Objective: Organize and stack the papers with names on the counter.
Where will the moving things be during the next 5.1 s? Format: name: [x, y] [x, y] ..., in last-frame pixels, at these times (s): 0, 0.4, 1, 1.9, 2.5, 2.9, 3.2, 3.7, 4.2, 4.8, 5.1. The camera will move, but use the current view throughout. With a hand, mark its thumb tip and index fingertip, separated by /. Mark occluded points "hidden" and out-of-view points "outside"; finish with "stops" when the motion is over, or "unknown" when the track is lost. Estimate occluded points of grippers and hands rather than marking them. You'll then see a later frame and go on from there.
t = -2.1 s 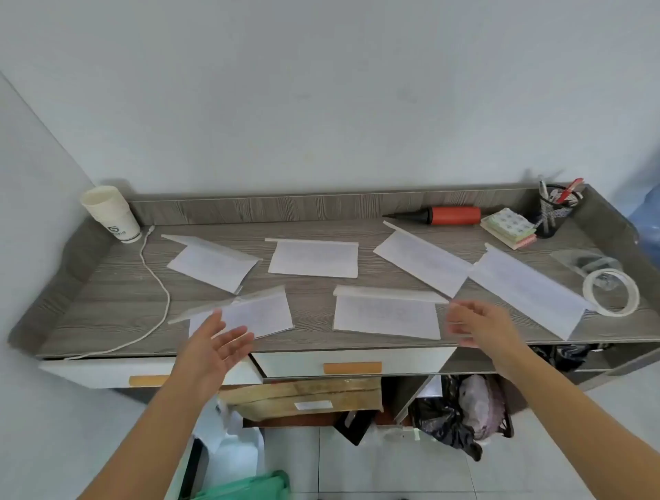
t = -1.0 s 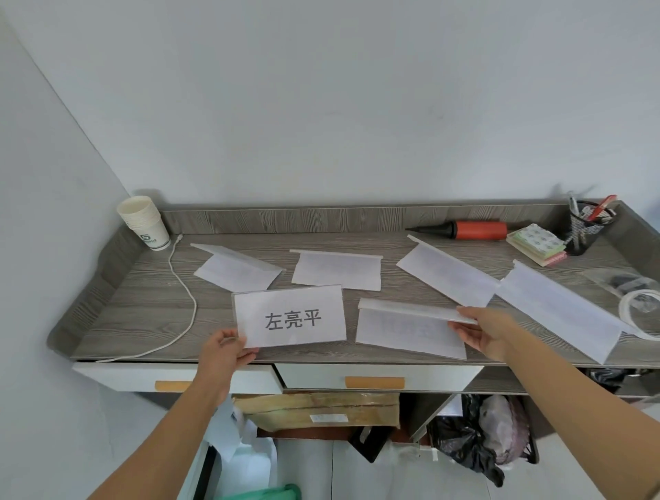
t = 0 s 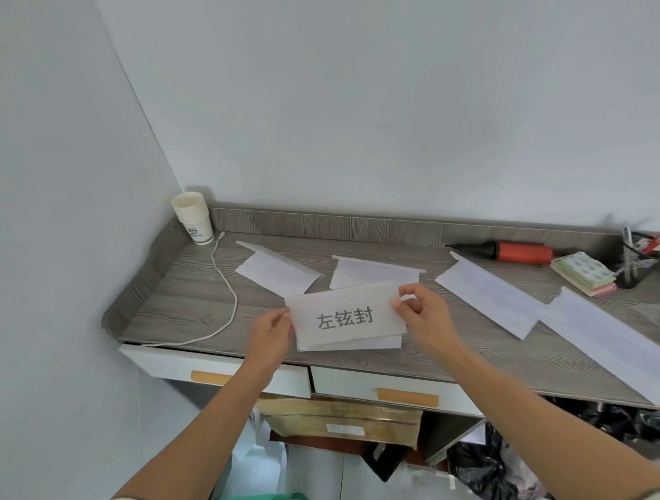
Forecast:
white name tag 左铉封: [345, 315] [350, 325] [420, 326] [423, 333] [423, 333] [423, 333] [423, 333] hidden hidden hidden hidden
white name tag 余世芬: [608, 342] [608, 342] [608, 342] [616, 259] [479, 247] [450, 255] [439, 288] [437, 306] [447, 303] [476, 291] [476, 291]
white name tag 张春源: [492, 295] [492, 295] [492, 295] [492, 295] [492, 295] [492, 295] [492, 295] [492, 295] [492, 295] [488, 238] [460, 282]
left hand: [287, 316]/[299, 312] [302, 313]/[309, 306] [379, 310]/[373, 294] [441, 278]/[435, 277] [426, 247]/[419, 236] [391, 258]/[388, 238] [380, 284]/[377, 258] [378, 292]/[371, 279] [382, 290]/[380, 279] [388, 248]/[388, 239] [385, 277]/[391, 272]
right hand: [394, 300]/[393, 298] [398, 317]/[400, 304] [476, 332]/[477, 316] [651, 255]/[641, 244] [489, 265]/[479, 249] [493, 263]/[494, 244] [480, 300]/[489, 276] [482, 315]/[482, 289] [559, 296]/[556, 313] [542, 252]/[526, 255] [502, 298]/[496, 292]

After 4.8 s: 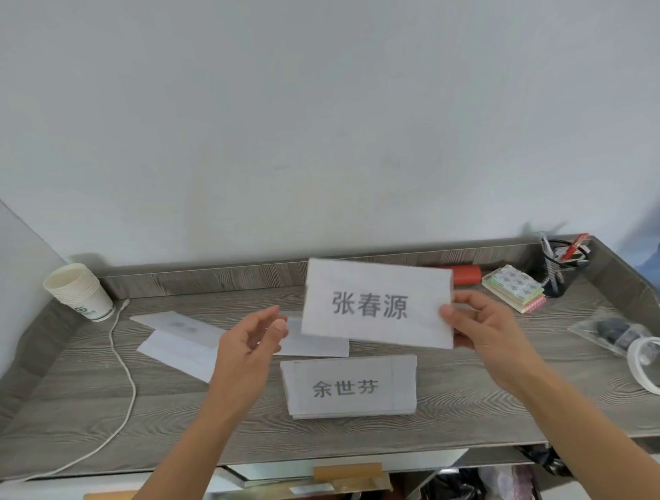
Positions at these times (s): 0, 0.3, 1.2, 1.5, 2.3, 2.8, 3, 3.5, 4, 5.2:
white name tag 张春源: [377, 304] [354, 362] [336, 383] [336, 383] [336, 383] hidden hidden hidden hidden hidden
white name tag 李国杰: [309, 342] [309, 342] [301, 333] [309, 289] [348, 370] [339, 380] [339, 380] [339, 380] [339, 380] hidden
white name tag 李杰: [184, 343] [184, 343] [184, 343] [184, 343] [184, 343] [184, 343] [184, 343] [207, 280] [328, 315] [341, 368]
left hand: [279, 321]/[281, 307] [285, 353]/[289, 346] [256, 311]/[255, 313] [259, 303]/[263, 292] [283, 379]/[281, 381] [225, 344]/[226, 352] [182, 329]/[172, 341] [206, 296]/[205, 282] [260, 307]/[254, 292] [307, 340]/[292, 323]
right hand: [440, 309]/[434, 303] [416, 357]/[411, 349] [383, 375]/[384, 331] [419, 340]/[418, 317] [408, 368]/[413, 352] [354, 353]/[360, 329] [347, 353]/[358, 346] [343, 332]/[348, 327] [392, 326]/[379, 325] [383, 339]/[392, 326]

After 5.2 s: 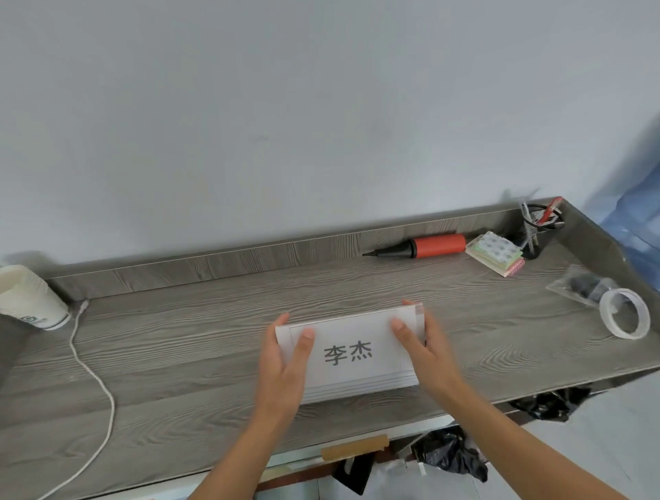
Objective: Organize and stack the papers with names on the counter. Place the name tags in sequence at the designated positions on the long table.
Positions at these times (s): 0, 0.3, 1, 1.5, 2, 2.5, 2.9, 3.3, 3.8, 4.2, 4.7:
white name tag 李杰: [351, 353] [352, 359] outside hidden hidden hidden hidden hidden hidden hidden hidden
left hand: [314, 328]/[291, 311] [321, 330]/[304, 310] outside unknown
right hand: [393, 318]/[397, 304] [404, 329]/[405, 319] outside unknown

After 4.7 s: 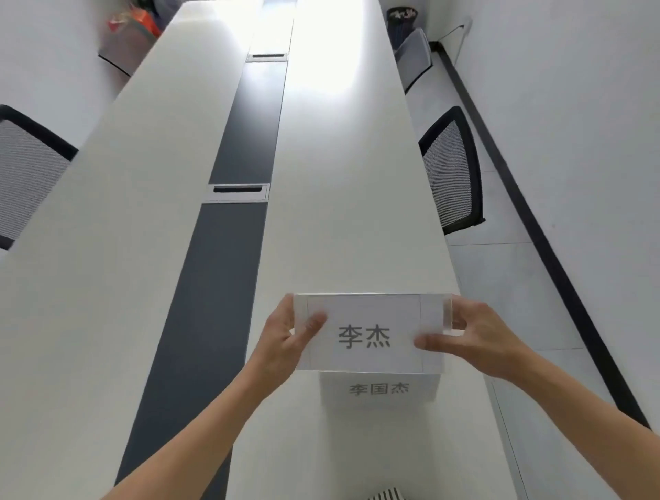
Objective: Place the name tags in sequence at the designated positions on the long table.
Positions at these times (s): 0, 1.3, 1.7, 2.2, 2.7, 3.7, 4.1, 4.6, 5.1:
white name tag 张春源: hidden hidden hidden hidden hidden [383, 384] [397, 362] [348, 482] outside
white name tag 李国杰: [378, 390] [378, 390] [378, 390] [378, 390] [387, 381] [280, 430] [271, 396] outside outside
white name tag 李杰: [369, 334] [215, 259] stops
left hand: [323, 311]/[319, 311] [204, 335]/[180, 329] [201, 333]/[180, 329] [241, 326]/[237, 315] [329, 386]/[332, 355] [223, 443]/[238, 429] [196, 425]/[213, 407] outside unknown
right hand: [417, 346]/[414, 319] [235, 266]/[245, 250] [234, 265]/[246, 243] [302, 288]/[306, 279] [410, 387]/[408, 356] [415, 398]/[411, 359] [430, 347]/[429, 332] [398, 438]/[385, 439] outside

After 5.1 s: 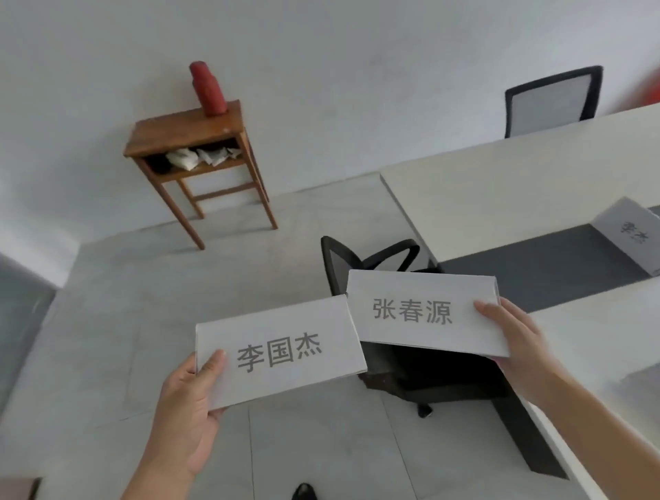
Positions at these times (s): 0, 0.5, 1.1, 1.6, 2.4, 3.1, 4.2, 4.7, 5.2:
white name tag 张春源: [423, 311] [202, 270] [215, 149] [237, 77] [347, 35] [439, 22] [600, 54] [653, 90] [650, 131]
white name tag 李国杰: [279, 352] [182, 356] [194, 264] [239, 195] [319, 130] [420, 111] [579, 126] [589, 144] [586, 146]
left hand: [225, 351]/[238, 342] [63, 333]/[74, 324] [125, 193]/[132, 189] [192, 116]/[197, 115] [302, 55]/[306, 57] [415, 31]/[418, 32] [606, 17]/[607, 20] [645, 31]/[645, 35] [656, 41]/[656, 47]
right hand: [476, 302]/[464, 298] [270, 266]/[268, 268] [261, 164]/[259, 168] [273, 99]/[283, 117] [374, 69]/[372, 73] [451, 52]/[454, 61] [585, 74]/[585, 80] [640, 112]/[644, 118] [625, 152]/[632, 157]

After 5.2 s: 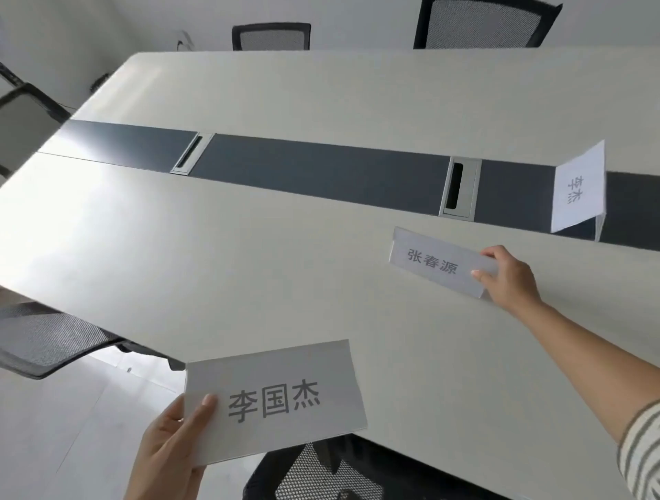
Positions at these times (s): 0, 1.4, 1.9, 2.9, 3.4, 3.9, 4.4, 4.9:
white name tag 张春源: [440, 263] [446, 228] [382, 287] hidden hidden hidden hidden hidden
white name tag 李国杰: [274, 402] [250, 413] outside outside outside outside outside [107, 200]
left hand: [214, 399]/[232, 384] [189, 418]/[205, 399] outside outside outside outside outside [71, 236]/[76, 225]
right hand: [476, 274]/[483, 260] [454, 244]/[442, 205] [209, 357]/[220, 363] outside outside outside outside [106, 198]/[121, 187]

